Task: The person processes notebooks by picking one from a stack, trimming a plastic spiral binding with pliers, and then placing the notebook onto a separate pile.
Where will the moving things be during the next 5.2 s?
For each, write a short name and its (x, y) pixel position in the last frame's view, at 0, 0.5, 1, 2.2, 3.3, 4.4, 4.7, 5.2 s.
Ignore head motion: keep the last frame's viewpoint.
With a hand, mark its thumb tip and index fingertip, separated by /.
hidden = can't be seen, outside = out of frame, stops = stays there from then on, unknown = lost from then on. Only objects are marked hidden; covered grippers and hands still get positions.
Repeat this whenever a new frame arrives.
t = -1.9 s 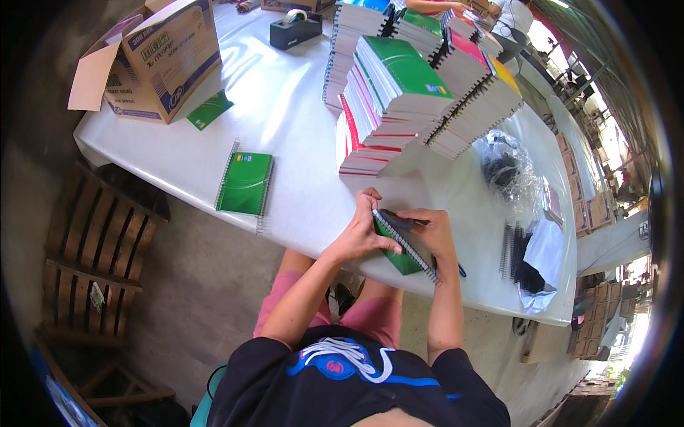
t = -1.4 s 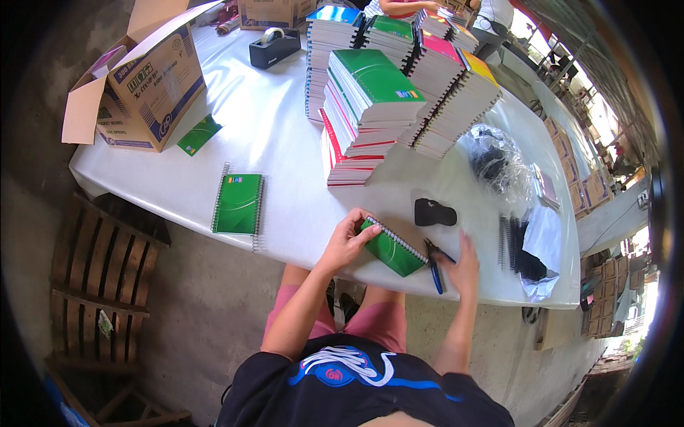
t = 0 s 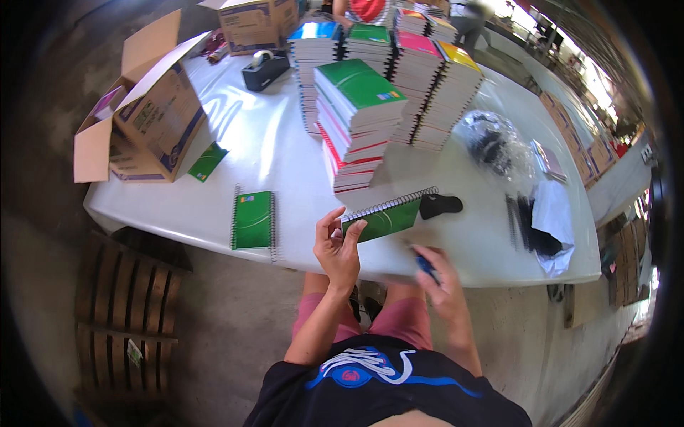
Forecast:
green notebook: (385, 219) (322, 223) (265, 216) (256, 218) stops
green notebook: (359, 83) (359, 83) (359, 83) (376, 263) (373, 235) (368, 233) (367, 234) (382, 239)
blue-handled pliers: (423, 262) (464, 252) stops
black spiral coil: (389, 204) (305, 205) (247, 213) (238, 214) stops
black spiral coil: hidden hidden hidden (518, 223) (518, 223) (413, 239) (415, 239) (426, 254)
left hand: (361, 221)/(345, 209) (270, 241)/(268, 229) (253, 240)/(240, 230) (369, 231)/(372, 218) (396, 240)/(376, 228) (399, 243)/(379, 223) (396, 244)/(378, 224) (400, 248)/(375, 226)
right hand: (422, 273)/(422, 247) (355, 232)/(361, 199) (280, 207)/(281, 180) (420, 243)/(425, 231) (518, 208)/(514, 184) (405, 242)/(404, 230) (414, 242)/(413, 229) (452, 210)/(443, 198)

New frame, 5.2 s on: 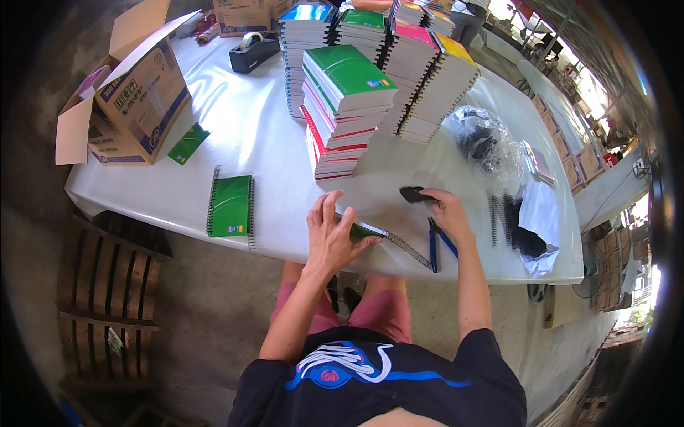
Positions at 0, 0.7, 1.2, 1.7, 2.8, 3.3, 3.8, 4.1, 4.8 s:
green notebook: (358, 230) (354, 226) (358, 226) (361, 232) (347, 204) (346, 196) (308, 211) (251, 228) (234, 207)
black rubber pad: (418, 194) (375, 219) (395, 222) (347, 210) (423, 185) stops
blue-handled pliers: (438, 241) (438, 241) (438, 241) (438, 241) (366, 239) (362, 247) (402, 228) (411, 231) (411, 231)
black spiral coil: (404, 248) (398, 245) (380, 232) (376, 232) (357, 197) (356, 194) (306, 192) (222, 201) (213, 201)
left hand: (377, 240)/(351, 216) (373, 238)/(346, 215) (369, 237)/(342, 210) (369, 239)/(330, 196) (341, 214)/(328, 211) (346, 224)/(333, 222) (268, 212)/(268, 201) (219, 214)/(212, 197) (230, 233)/(215, 217)
right hand: (431, 202)/(422, 189) (398, 227)/(387, 219) (393, 226)/(381, 217) (378, 212)/(361, 202) (361, 252)/(362, 224) (361, 256)/(355, 241) (387, 229)/(395, 203) (259, 206)/(253, 165) (254, 156)/(257, 120)

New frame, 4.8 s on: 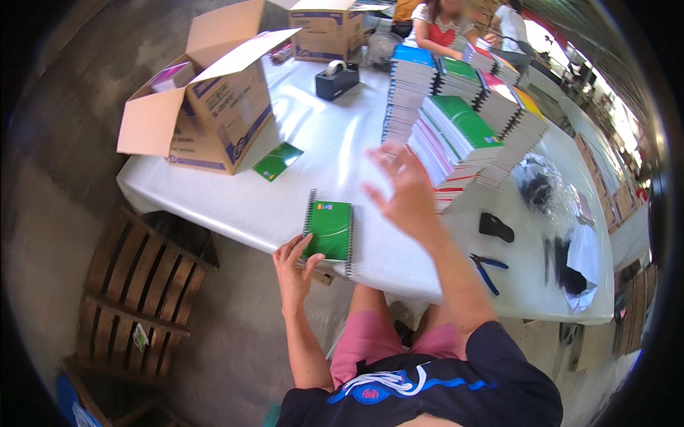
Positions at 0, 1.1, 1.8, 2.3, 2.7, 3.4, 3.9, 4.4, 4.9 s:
green notebook: (466, 121) (423, 260) (418, 262) (420, 261) (422, 264) (421, 262) (428, 262) stops
black rubber pad: (495, 227) (495, 227) (495, 227) (495, 227) (495, 227) (495, 227) (495, 227) (453, 256) (472, 272)
black spiral coil: hidden hidden hidden (521, 237) (552, 239) (461, 270) (470, 273) (469, 280) (460, 278)
left hand: (321, 256)/(306, 238) (425, 259)/(429, 251) (441, 268)/(428, 258) (445, 268)/(432, 256) (448, 271)/(435, 260) (448, 271)/(433, 255) (445, 272)/(429, 254) (448, 274)/(425, 256) (443, 275)/(424, 253)
right hand: (371, 185)/(379, 152) (538, 253)/(555, 240) (549, 240)/(551, 236) (517, 243)/(523, 229) (549, 246)/(546, 240) (462, 271)/(456, 264) (484, 245)/(480, 226) (467, 268)/(462, 259) (464, 265)/(454, 257)

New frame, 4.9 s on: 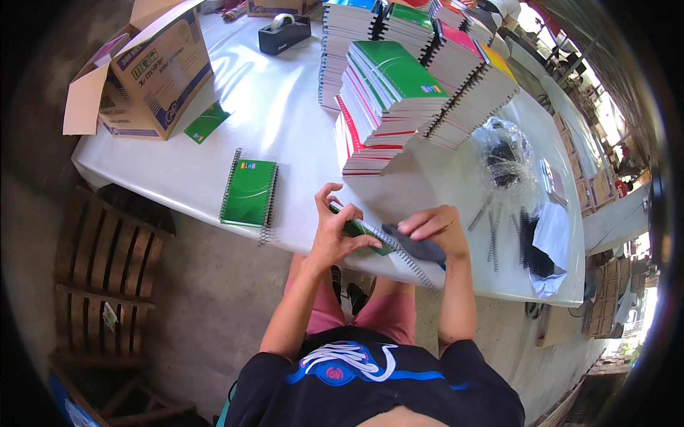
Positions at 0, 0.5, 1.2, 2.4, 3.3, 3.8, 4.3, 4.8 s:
green notebook: (361, 231) (365, 235) (368, 232) (359, 191) (251, 191) stops
green notebook: (400, 69) (400, 69) (400, 69) (400, 69) (400, 69) (400, 69) (383, 126) (347, 224)
black rubber pad: (415, 243) (370, 228) (388, 196) stops
blue-handled pliers: (441, 242) (441, 242) (441, 242) (375, 270) (439, 240) stops
black spiral coil: (398, 250) (398, 253) (380, 227) (373, 192) (231, 185) stops
left hand: (379, 245)/(357, 219) (373, 243)/(344, 207) (357, 221)/(340, 204) (358, 220)/(349, 222) (233, 211)/(225, 201) (214, 219)/(193, 208) (310, 186)/(295, 154) (366, 241)/(361, 222)
right hand: (405, 234)/(393, 225) (397, 233)/(382, 219) (417, 221)/(425, 192) (383, 261)/(371, 245) (260, 177)/(265, 155) (413, 69)/(439, 59) (408, 149)/(432, 130) (476, 213)/(487, 209)

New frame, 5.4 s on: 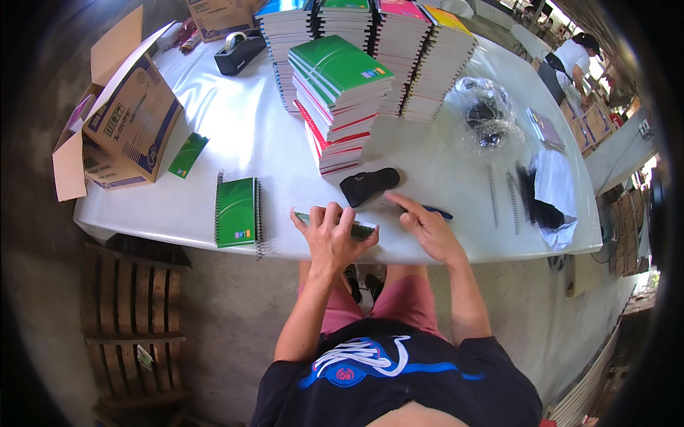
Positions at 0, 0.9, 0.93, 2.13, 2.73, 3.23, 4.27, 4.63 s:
green notebook: (338, 226) (340, 225) (340, 225) (348, 232) (354, 229) (358, 224) (333, 194) (326, 211)
black rubber pad: (369, 186) (369, 186) (369, 186) (405, 223) (374, 203) (370, 173) (385, 185) (385, 185)
blue-handled pliers: (436, 213) (436, 213) (436, 213) (436, 213) (436, 213) (436, 213) (354, 250) (372, 242)
black spiral coil: (398, 211) (391, 224) (392, 223) (383, 234) (371, 223) (365, 216) (345, 186) (330, 193)
left hand: (373, 229)/(348, 222) (375, 232)/(351, 213) (374, 234)/(350, 214) (370, 237)/(338, 218) (367, 234)/(317, 198) (352, 216)/(323, 200) (333, 223)/(325, 216) (306, 220)/(291, 212)
right hand: (399, 218)/(392, 199) (394, 221)/(383, 206) (393, 223)/(383, 208) (390, 214)/(380, 211) (372, 206)/(358, 198) (389, 189)/(381, 168) (358, 261)/(350, 235) (379, 253)/(374, 225)

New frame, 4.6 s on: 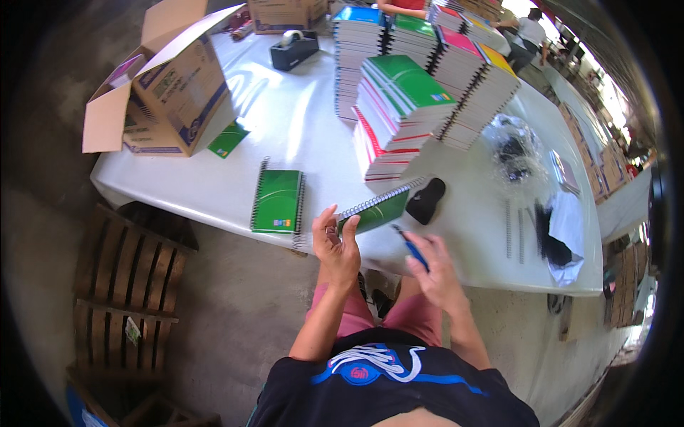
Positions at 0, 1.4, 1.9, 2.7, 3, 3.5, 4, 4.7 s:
green notebook: (376, 212) (280, 200) stops
green notebook: (410, 82) (410, 82) (391, 135) (377, 231) (378, 229) (380, 227) (380, 227) (387, 235)
black rubber pad: (425, 201) (425, 201) (425, 201) (425, 201) (425, 201) (425, 201) (427, 205) (443, 236)
blue-handled pliers: (413, 249) (442, 241) stops
black spiral coil: (381, 197) (260, 194) stops
black spiral coil: (508, 228) (508, 228) (508, 228) (450, 218) (429, 223) (421, 230) (431, 236) (435, 254)
left hand: (352, 219)/(340, 208) (275, 225)/(239, 205) (351, 188)/(330, 156) (404, 234)/(380, 224) (407, 235)/(390, 222) (409, 239)/(391, 212) (406, 243)/(387, 221) (406, 243)/(381, 222)
right hand: (413, 262)/(411, 236) (406, 82)/(431, 63) (423, 156)/(437, 143) (461, 228)/(456, 213) (426, 224)/(419, 219) (421, 234)/(417, 215) (445, 205)/(424, 195) (426, 229)/(420, 222)

